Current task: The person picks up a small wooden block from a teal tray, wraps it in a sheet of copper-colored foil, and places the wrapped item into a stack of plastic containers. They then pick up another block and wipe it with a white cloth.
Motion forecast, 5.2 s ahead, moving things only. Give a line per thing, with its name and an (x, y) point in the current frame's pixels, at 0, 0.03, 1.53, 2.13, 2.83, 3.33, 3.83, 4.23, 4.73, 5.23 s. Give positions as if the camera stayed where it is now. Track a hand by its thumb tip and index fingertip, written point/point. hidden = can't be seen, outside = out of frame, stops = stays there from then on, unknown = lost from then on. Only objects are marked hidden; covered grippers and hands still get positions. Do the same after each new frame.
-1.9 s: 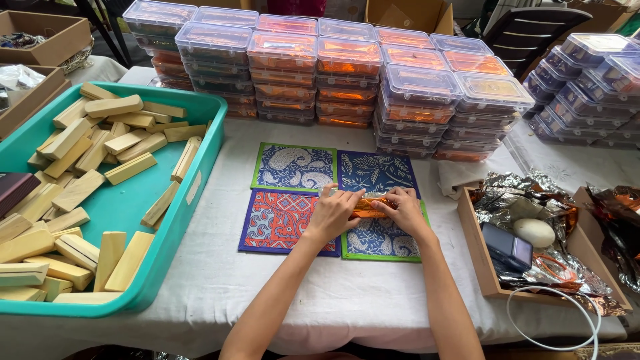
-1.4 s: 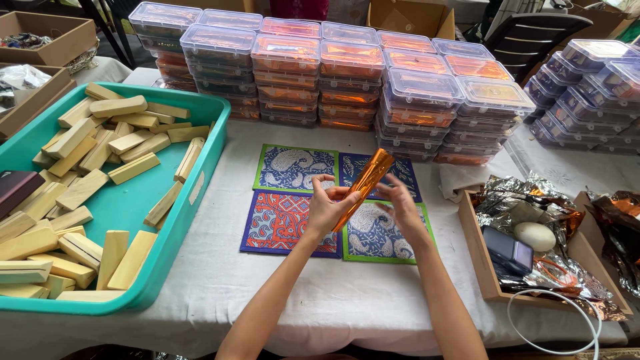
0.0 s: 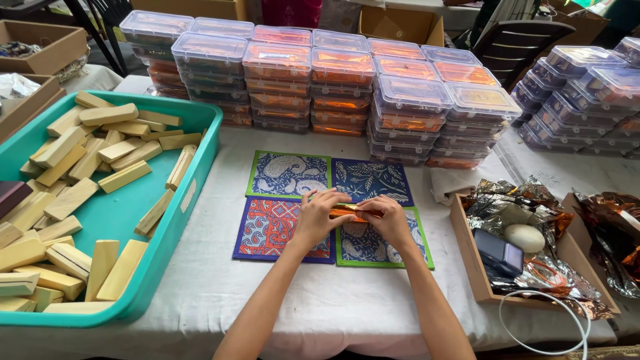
copper foil-wrapped block: (352, 213) (352, 213) (364, 212) (369, 214) (371, 214) (364, 213) (364, 213) (360, 209) (360, 208) (366, 182)
left hand: (353, 217)/(346, 199) (353, 220)/(348, 206) (353, 219)/(351, 210) (353, 218)/(351, 209) (353, 220)/(352, 210) (354, 220)/(352, 209) (348, 224)/(353, 203) (348, 220)/(350, 198) (348, 219)/(350, 198) (355, 192)/(355, 174)
right hand: (359, 213)/(359, 208) (359, 214)/(359, 208) (371, 205)/(371, 191) (403, 200)/(401, 193) (401, 191)/(409, 181) (362, 219)/(364, 208) (368, 211)/(365, 201) (360, 223)/(365, 198) (361, 222)/(364, 199) (369, 195)/(371, 172)

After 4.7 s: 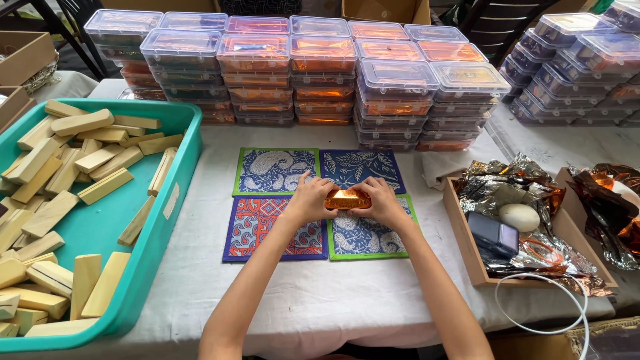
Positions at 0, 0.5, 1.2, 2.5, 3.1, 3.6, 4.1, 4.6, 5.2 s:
copper foil-wrapped block: (348, 200) (353, 175) (373, 149) stops
left hand: (337, 213)/(337, 191) (342, 184)/(341, 165) (361, 157)/(361, 135) (360, 160)/(347, 126) (359, 161)/(347, 132) (398, 301)/(425, 286) unknown
right hand: (350, 215)/(352, 190) (357, 186)/(357, 162) (376, 160)/(383, 132) (372, 156)/(394, 125) (369, 162)/(389, 128) (349, 167)/(375, 139) (325, 183)/(349, 156) (326, 181)/(346, 157) (324, 180)/(341, 161)

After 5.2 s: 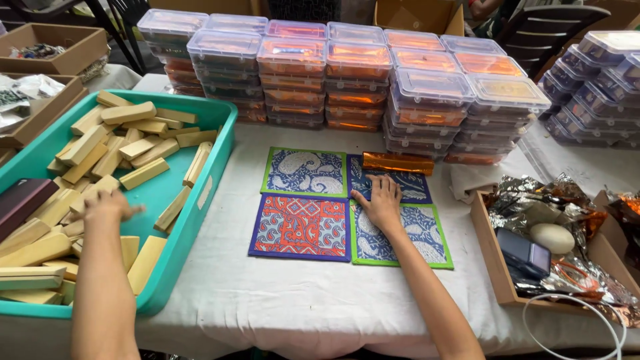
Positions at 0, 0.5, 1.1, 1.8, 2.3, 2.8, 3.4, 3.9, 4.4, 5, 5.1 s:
small wooden block: (143, 171) (143, 171) (158, 172) (173, 183) (166, 190) (162, 177) (160, 177) (171, 185) (144, 157) (351, 177) (354, 179)
small wooden block: (146, 177) (146, 177) (160, 176) (178, 186) (171, 194) (167, 181) (172, 184) (176, 190) (149, 160) (360, 180) (362, 176)
left hand: (146, 203)/(116, 179) (154, 186)/(132, 155) (161, 193)/(153, 171) (174, 191)/(179, 185) (182, 199)/(173, 185) (169, 179)/(156, 179) (173, 177)/(151, 162) (184, 197)/(166, 179) (159, 173)/(138, 163) (368, 184)/(352, 172) (366, 187)/(351, 173)
right hand: (351, 192)/(370, 174) (352, 193)/(369, 174) (352, 193)/(370, 175) (352, 193)/(369, 174) (352, 193)/(368, 175) (351, 194)/(366, 176) (351, 194)/(367, 176) (352, 194)/(366, 177) (351, 194)/(365, 176) (370, 174)/(356, 174) (367, 177)/(358, 174)

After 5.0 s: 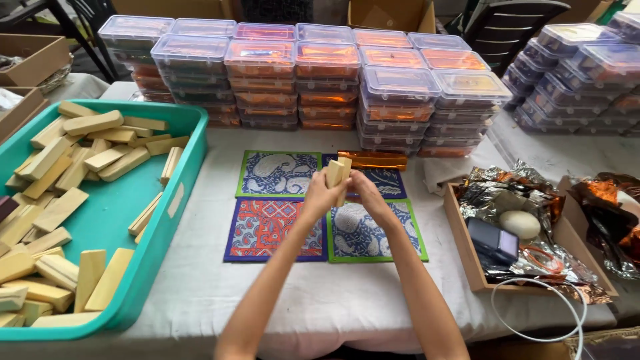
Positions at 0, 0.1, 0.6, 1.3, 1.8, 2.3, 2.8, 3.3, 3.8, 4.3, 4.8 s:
small wooden block: (334, 178) (338, 180) (323, 183) (333, 182) (339, 200) (352, 199) (340, 198) (346, 189) (348, 189) (357, 178) (349, 193)
small wooden block: (343, 180) (345, 177) (372, 171) (367, 172) (375, 175) (364, 177) (329, 185) (356, 187) (356, 189) (365, 181) (349, 200)
left hand: (352, 184)/(337, 173) (351, 187)/(336, 174) (327, 171)/(323, 166) (329, 176)/(323, 166) (330, 176)/(331, 163) (367, 202)/(348, 169) (327, 174)/(320, 161) (350, 185)/(339, 162) (351, 190)/(345, 172) (358, 192)/(348, 176) (338, 208)/(338, 189)
right hand: (354, 173)/(340, 174) (352, 177)/(343, 174) (367, 170)/(376, 159) (375, 175)/(373, 169) (373, 170)/(371, 165) (364, 177)/(364, 172) (341, 189)/(338, 187) (359, 178)/(354, 174) (357, 185)/(354, 176) (363, 178)/(361, 168) (355, 208)/(357, 188)

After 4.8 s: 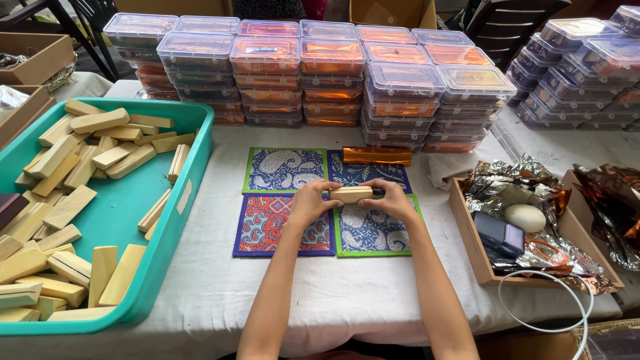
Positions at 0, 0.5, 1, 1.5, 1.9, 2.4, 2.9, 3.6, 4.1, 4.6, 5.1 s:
small wooden block: (351, 191) (353, 191) (356, 196) (356, 194) (353, 195) (353, 195) (353, 195) (345, 177) (340, 166) (366, 165) (375, 182)
white cloth: (450, 168) (450, 168) (450, 168) (450, 168) (450, 168) (446, 164) (439, 157) (356, 174) (397, 161) (365, 179) (379, 179)
left hand: (340, 206)/(340, 187) (339, 207)/(338, 185) (340, 212)/(340, 189) (342, 210)/(343, 186) (344, 191)/(333, 172) (343, 184)/(337, 177) (345, 187)/(343, 182) (339, 183)/(333, 170) (335, 169)/(331, 165) (353, 177)/(358, 169) (380, 209)/(381, 188)
right hand: (357, 207)/(359, 186) (364, 208)/(364, 187) (366, 214)/(366, 194) (364, 212)/(365, 192) (409, 166)/(429, 157) (410, 178)/(431, 166) (412, 175)/(430, 164) (386, 165)/(386, 157) (390, 168)/(393, 159) (364, 168)/(380, 151) (401, 158)/(392, 152)

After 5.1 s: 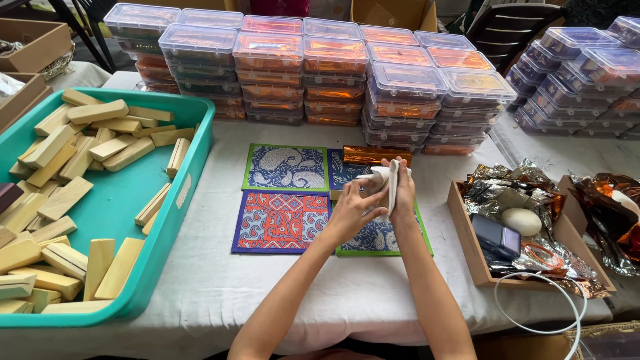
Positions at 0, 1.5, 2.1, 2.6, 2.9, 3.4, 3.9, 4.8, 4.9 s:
small wooden block: (378, 184) (370, 170) (381, 197) (388, 193) (388, 195) (359, 174) (395, 199) (366, 173) (370, 179)
white cloth: (386, 182) (366, 192) (392, 186) (384, 184) (388, 180) (369, 190) (398, 185) (378, 195) (381, 194)
left hand: (384, 212)/(385, 190) (367, 194)/(356, 162) (372, 195)/(371, 182) (385, 212)/(398, 205) (388, 213)/(395, 199) (367, 197)/(342, 154) (389, 214)/(382, 189) (365, 188)/(341, 153) (364, 183)/(347, 154)
right hand: (405, 161)/(396, 155) (376, 166)/(365, 165) (396, 163)/(382, 170) (402, 167)/(384, 167) (400, 162)/(392, 159) (370, 169)/(362, 169) (405, 163)/(401, 161) (382, 169)/(370, 168) (386, 169)/(373, 171)

